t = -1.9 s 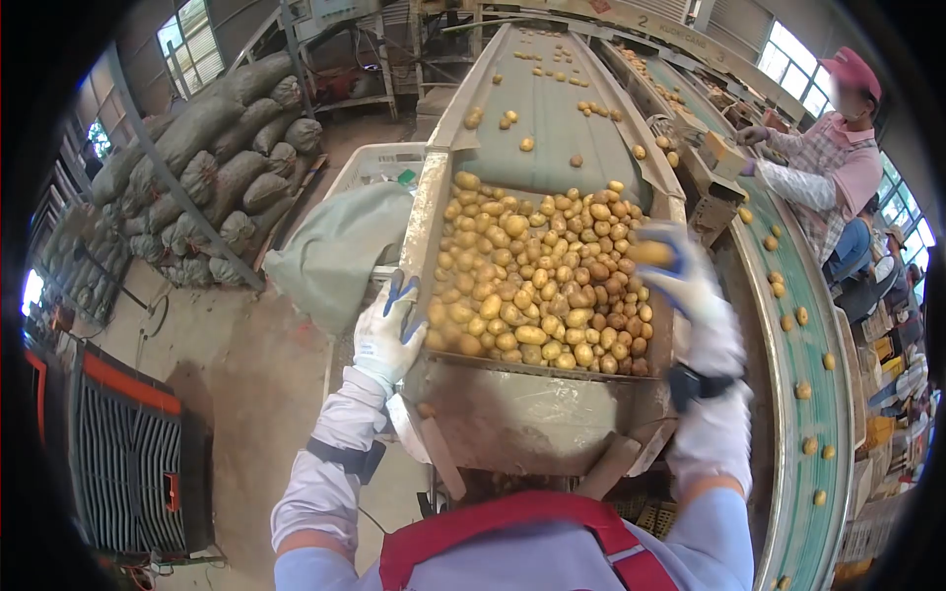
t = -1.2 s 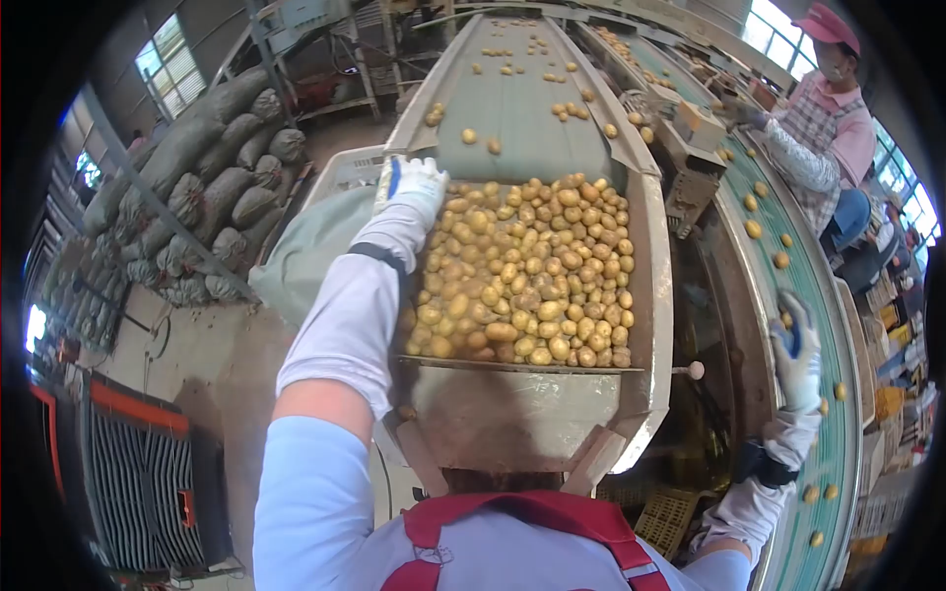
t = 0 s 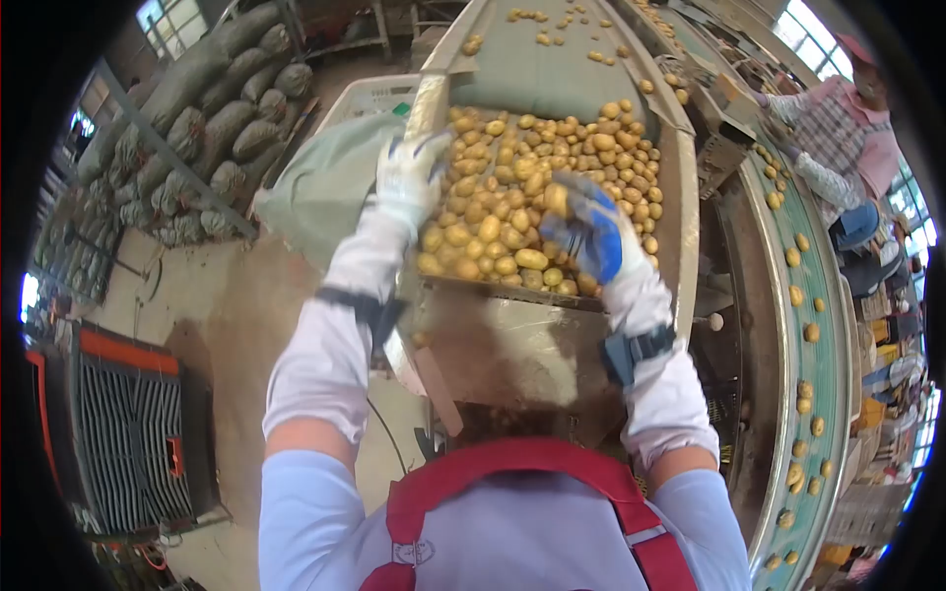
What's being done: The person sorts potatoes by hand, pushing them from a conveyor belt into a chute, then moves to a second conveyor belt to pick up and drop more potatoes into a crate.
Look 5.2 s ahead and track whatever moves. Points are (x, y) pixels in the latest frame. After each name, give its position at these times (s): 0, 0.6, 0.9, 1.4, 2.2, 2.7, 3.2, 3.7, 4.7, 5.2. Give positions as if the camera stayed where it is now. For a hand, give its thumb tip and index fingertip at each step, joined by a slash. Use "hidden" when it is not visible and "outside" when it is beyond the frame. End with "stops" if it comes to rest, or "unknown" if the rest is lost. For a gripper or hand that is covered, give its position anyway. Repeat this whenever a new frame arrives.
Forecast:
yellow potato: (556, 198) (837, 362) hidden hidden hidden hidden hidden hidden hidden hidden
curved yellow potato: hidden hidden hidden hidden hidden (412, 229) (402, 316) hidden hidden hidden
long yellow potato: hidden hidden hidden hidden hidden hidden hidden (591, 269) (811, 360) hidden
metal chute gate with lever: (510, 293) (510, 293) (510, 293) (522, 327) (527, 330) (512, 335) (527, 321) stops
pile of potatoes: (532, 199) (532, 199) (532, 199) (532, 199) (551, 214) (543, 216) (543, 216) (547, 204) (558, 210) (557, 210)
left hand: (450, 169)/(456, 140) (512, 275)/(533, 262) (539, 276)/(559, 264) (458, 363)/(475, 331) (525, 280)/(535, 250) (415, 255)/(410, 227) (396, 312)/(415, 285) (467, 292)/(475, 276) (586, 318)/(598, 280) (500, 271)/(500, 227)
right hand: (578, 194)/(555, 179) (845, 375)/(839, 338) (781, 334)/(777, 302) (680, 362)/(685, 347) (670, 370)/(672, 357) (662, 370)/(662, 359) (678, 336)/(682, 314) (587, 286)/(582, 264) (819, 380)/(809, 343) (607, 267)/(616, 237)

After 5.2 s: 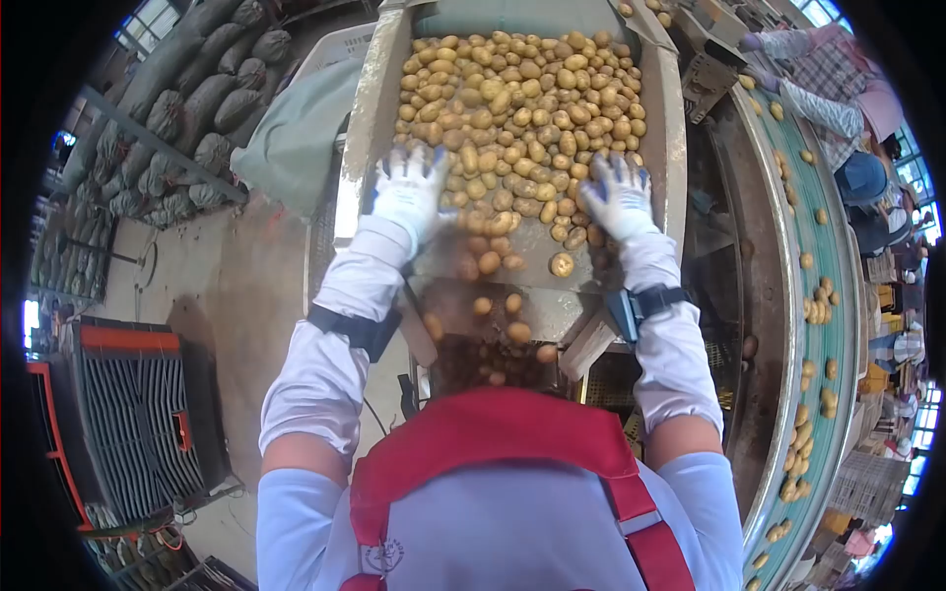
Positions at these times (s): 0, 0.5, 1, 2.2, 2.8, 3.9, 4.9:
pile of potatoes: (520, 133) (511, 135) (512, 137) (505, 120) (517, 108) (510, 107) (519, 108)
left hand: (451, 207)/(447, 157) (434, 227)/(439, 181) (441, 267)/(459, 242) (411, 186)/(421, 150) (497, 206)/(515, 170) (462, 119)/(473, 79) (475, 155)/(481, 114)
right hand: (583, 196)/(595, 161) (534, 258)/(525, 218) (520, 283)/(510, 233) (493, 184)/(482, 146) (554, 182)/(550, 142) (530, 103)/(523, 84) (692, 82)/(690, 60)

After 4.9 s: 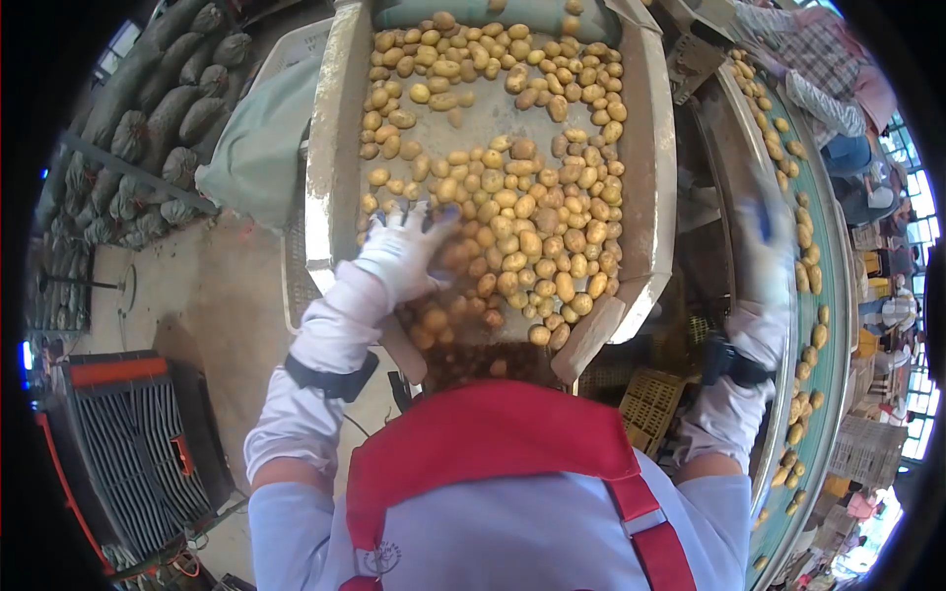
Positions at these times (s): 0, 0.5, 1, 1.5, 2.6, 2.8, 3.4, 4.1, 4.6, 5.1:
pile of potatoes: (503, 214) (495, 175) (492, 182) (491, 170) (486, 141) (467, 151) (440, 138) (467, 94) (474, 61) (471, 66)
left hand: (445, 287)/(451, 218) (458, 242)/(463, 182) (473, 320)/(494, 265) (458, 219)/(469, 167) (381, 139)/(384, 97) (365, 132)/(361, 92) (365, 104)/(362, 67) (450, 179)/(460, 127) (434, 105)/(444, 62) (465, 107)/(463, 76)
right hand: (746, 210)/(753, 175) (491, 302)/(483, 244) (532, 178)/(540, 133) (497, 136)/(495, 109) (556, 29)/(563, 9) (519, 49)/(535, 25) (433, 135)/(424, 101) (481, 123)/(473, 97) (511, 109)/(501, 82) (494, 85)/(490, 60)

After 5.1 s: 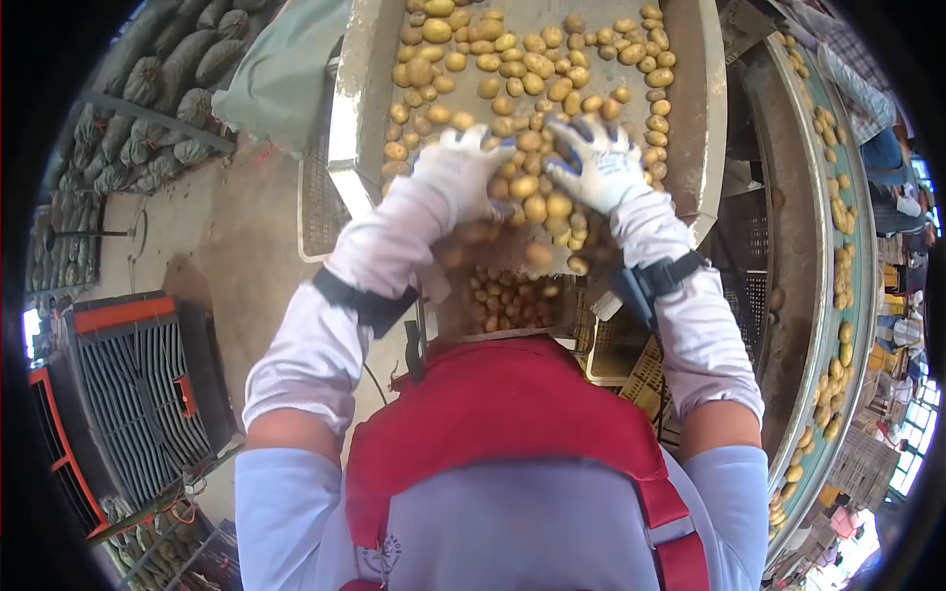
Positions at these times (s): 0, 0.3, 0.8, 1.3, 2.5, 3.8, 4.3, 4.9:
pile of potatoes: (525, 126) (528, 116) (538, 103) (525, 105) (540, 20) (548, 69) (545, 63) (546, 15)
left hand: (504, 210)/(510, 150) (484, 239)/(512, 195) (500, 151)/(509, 100) (485, 57)/(469, 18) (434, 62)/(442, 24) (462, 61)/(474, 17) (480, 87)/(508, 47) (411, 35)/(413, 6)
right hand: (549, 172)/(552, 125) (529, 223)/(526, 176) (574, 146)/(582, 104) (576, 28)/(590, 7) (772, 28)/(780, 18) (837, 132)/(819, 105) (530, 60)/(530, 34) (680, 94)/(670, 94)

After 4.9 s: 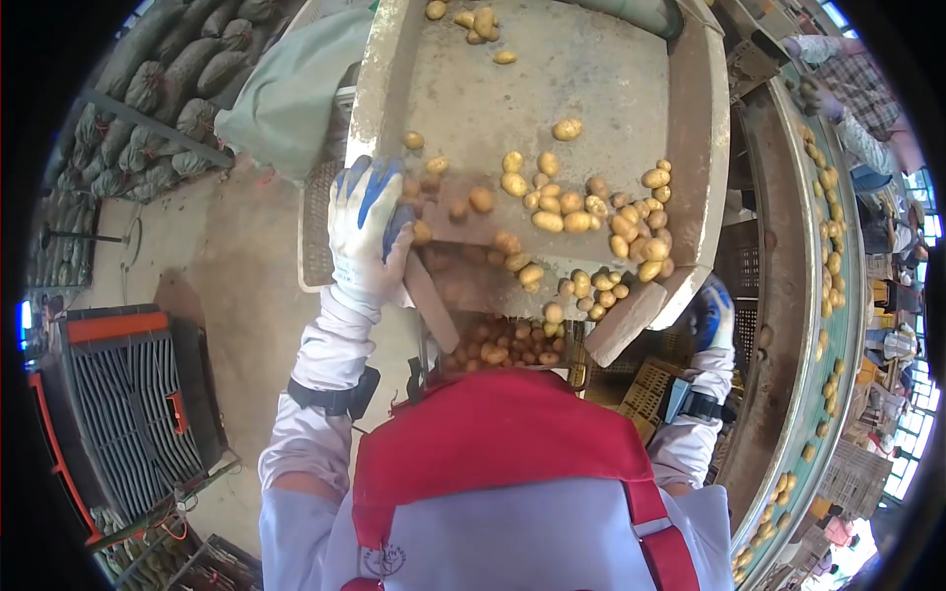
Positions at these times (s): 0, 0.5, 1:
metal chute gate with lever: (529, 241) (537, 185) (537, 185)
right hand: (710, 283)/(699, 272) (759, 281)/(758, 264) (529, 388)/(523, 354)

